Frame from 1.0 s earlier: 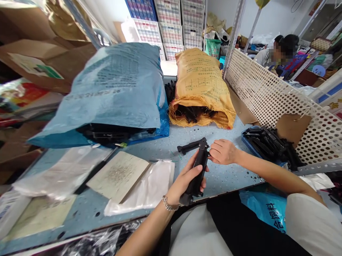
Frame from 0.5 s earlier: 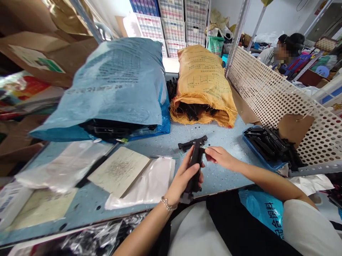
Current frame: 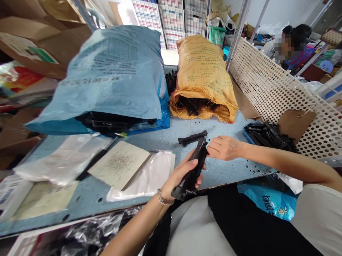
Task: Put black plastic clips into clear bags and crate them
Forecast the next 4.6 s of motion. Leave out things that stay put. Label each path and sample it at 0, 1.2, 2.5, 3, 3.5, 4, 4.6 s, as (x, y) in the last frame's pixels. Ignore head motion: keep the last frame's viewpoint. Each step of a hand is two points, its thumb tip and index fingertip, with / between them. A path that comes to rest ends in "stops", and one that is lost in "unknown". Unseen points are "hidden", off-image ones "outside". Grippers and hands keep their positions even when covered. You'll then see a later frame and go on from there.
black plastic clip: (192, 169) (187, 159) (210, 161) stops
black plastic clip: (192, 139) (192, 139) (183, 150) (185, 150) (200, 166) (202, 162) (202, 162)
black plastic clip: hidden hidden hidden hidden hidden (188, 123) (194, 155)
left hand: (198, 159)/(200, 148) (190, 156)/(182, 144) (189, 146)/(192, 144) (200, 152)/(187, 146) (197, 161)/(196, 152) (185, 146)/(186, 141) (194, 144)/(193, 139)
right hand: (204, 157)/(211, 154) (194, 176)/(202, 179) (193, 156)/(195, 154) (199, 166)/(197, 167) (200, 121)/(199, 121) (194, 129)/(194, 137) (198, 142)/(204, 143)

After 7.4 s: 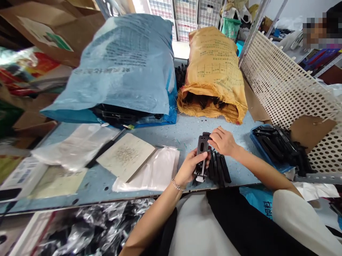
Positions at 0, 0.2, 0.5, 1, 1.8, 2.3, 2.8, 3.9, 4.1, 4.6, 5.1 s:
black plastic clip: (202, 156) (195, 151) (195, 159) (187, 155) (194, 168) (194, 162) stops
black plastic clip: hidden hidden hidden hidden hidden (187, 142) (186, 146) (193, 168) (201, 162) (172, 168) (172, 179)
left hand: (209, 153)/(207, 154) (200, 149)/(199, 147) (199, 148)/(202, 151) unknown
right hand: (207, 140)/(210, 141) (203, 141)/(204, 151) (194, 179)/(200, 171) (195, 179)/(200, 181) (199, 105)/(203, 99) (195, 148)/(195, 148) (195, 141)/(197, 148) (198, 185)/(197, 173) (201, 175)/(201, 172) (183, 174)/(178, 182) (179, 179)/(169, 189)

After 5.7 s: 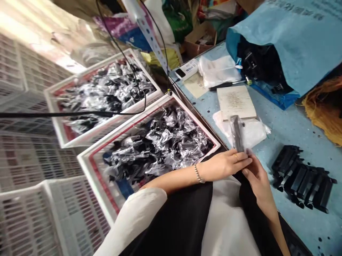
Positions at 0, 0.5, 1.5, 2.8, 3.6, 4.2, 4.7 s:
black plastic clip: (309, 186) (309, 186) (309, 186) (309, 186) (309, 186) (309, 186) (321, 187)
black plastic clip: (297, 181) (297, 181) (297, 181) (289, 174) (262, 157) (266, 148) hidden
black plastic clip: (285, 166) (285, 166) (293, 141) hidden hidden hidden hidden
small clear plastic bag: hidden hidden hidden (238, 134) (244, 136) (256, 144) hidden
right hand: (242, 166)/(245, 153) (266, 169)/(262, 163) (288, 154)/(291, 154) (285, 184)/(291, 183) (260, 166)/(253, 165) (254, 159)/(252, 159) (302, 187)/(300, 180)

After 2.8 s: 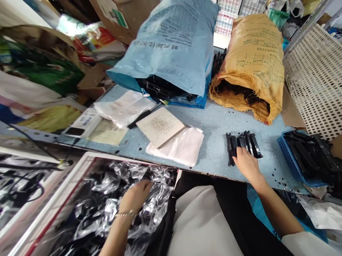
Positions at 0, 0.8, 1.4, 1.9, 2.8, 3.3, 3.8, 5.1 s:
black plastic clip: (243, 143) (243, 143) (243, 143) (245, 145) (224, 148) (210, 150) (198, 156) hidden
black plastic clip: (232, 148) (200, 155) (196, 147) hidden hidden hidden hidden hidden
small clear plastic bag: (183, 146) (189, 144) (197, 146) hidden hidden hidden hidden hidden
right hand: (235, 156)/(238, 153) (206, 162)/(204, 163) (201, 159)/(201, 159) (241, 152)/(239, 147) (226, 151)/(224, 155) (212, 159)/(209, 160) (204, 163)/(201, 162) (253, 156)/(252, 154)

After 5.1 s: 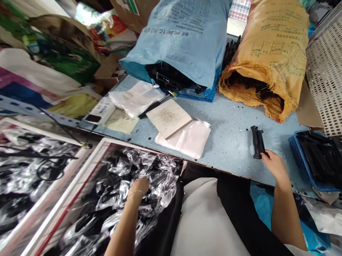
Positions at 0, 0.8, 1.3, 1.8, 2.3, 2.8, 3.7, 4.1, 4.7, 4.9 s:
black plastic clip: (259, 142) (208, 144) (208, 148) (199, 141) (139, 182) hidden hidden hidden hidden hidden
orange woven sack: (268, 57) (268, 57) (268, 57) (268, 57) (268, 57) (268, 57) (286, 53) (280, 59) (274, 63) (274, 65)
small clear plastic bag: (190, 139) (194, 140) (194, 139) (202, 139) (145, 179) hidden hidden hidden hidden hidden
right hand: (260, 154)/(259, 152) (217, 157)/(215, 156) (213, 159)/(211, 160) (208, 155)/(207, 157) (207, 159)/(204, 157) (229, 150)/(226, 150) (268, 103)/(285, 93) (289, 94)/(288, 89) (284, 98)/(281, 94) (276, 100)/(282, 93)

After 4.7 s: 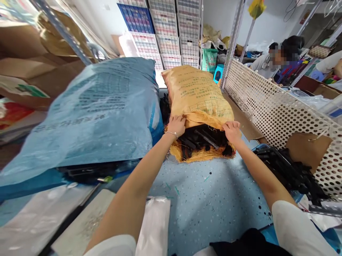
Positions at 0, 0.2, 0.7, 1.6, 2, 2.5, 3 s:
black plastic clip: hidden hidden hidden (187, 135) (187, 139) (194, 199) (199, 210)
left hand: (185, 125)/(186, 120) (183, 126)/(185, 122) (178, 108)/(178, 110) (176, 128)/(176, 116) (186, 149)/(182, 137) (196, 202)/(203, 190) (205, 226)/(200, 206)
right hand: (225, 128)/(222, 125) (221, 131)/(222, 124) (221, 109)/(219, 113) unknown

